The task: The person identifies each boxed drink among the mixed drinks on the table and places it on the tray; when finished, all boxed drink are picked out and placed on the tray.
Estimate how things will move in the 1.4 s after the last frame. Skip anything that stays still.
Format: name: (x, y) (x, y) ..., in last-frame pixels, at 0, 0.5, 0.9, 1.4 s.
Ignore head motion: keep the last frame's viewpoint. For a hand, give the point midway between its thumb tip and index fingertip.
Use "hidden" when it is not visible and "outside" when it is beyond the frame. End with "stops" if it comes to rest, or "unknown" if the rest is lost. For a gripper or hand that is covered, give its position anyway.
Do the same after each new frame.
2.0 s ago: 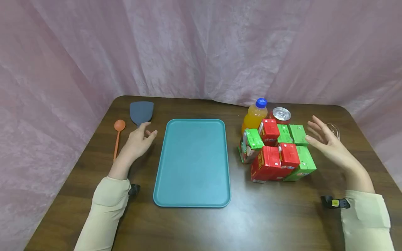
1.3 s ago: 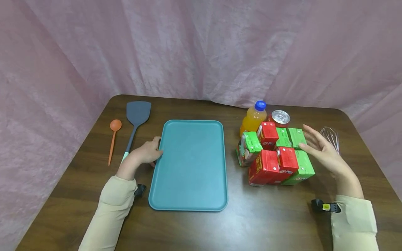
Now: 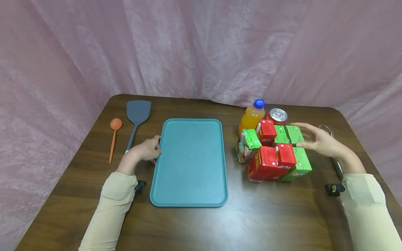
green chrysanthemum tea carton: (294, 135) (297, 135) (317, 130) (319, 116)
right hand: (291, 135) (295, 136) (323, 127) (327, 120)

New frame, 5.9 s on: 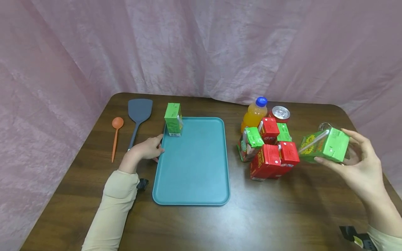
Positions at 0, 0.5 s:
green chrysanthemum tea carton: (324, 146) (307, 114)
right hand: (325, 147) (313, 116)

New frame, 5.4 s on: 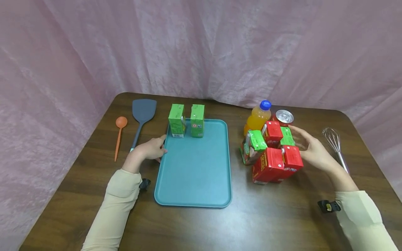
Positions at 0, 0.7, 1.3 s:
green-topped picture drink carton: (287, 136) (297, 134) (313, 109)
right hand: (286, 139) (297, 135) (316, 115)

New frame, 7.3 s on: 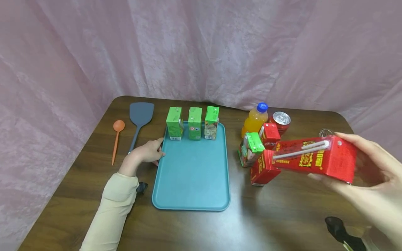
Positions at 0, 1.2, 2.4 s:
red herbal tea carton: (315, 158) (173, 148) (169, 146)
right hand: (319, 157) (167, 141) unknown

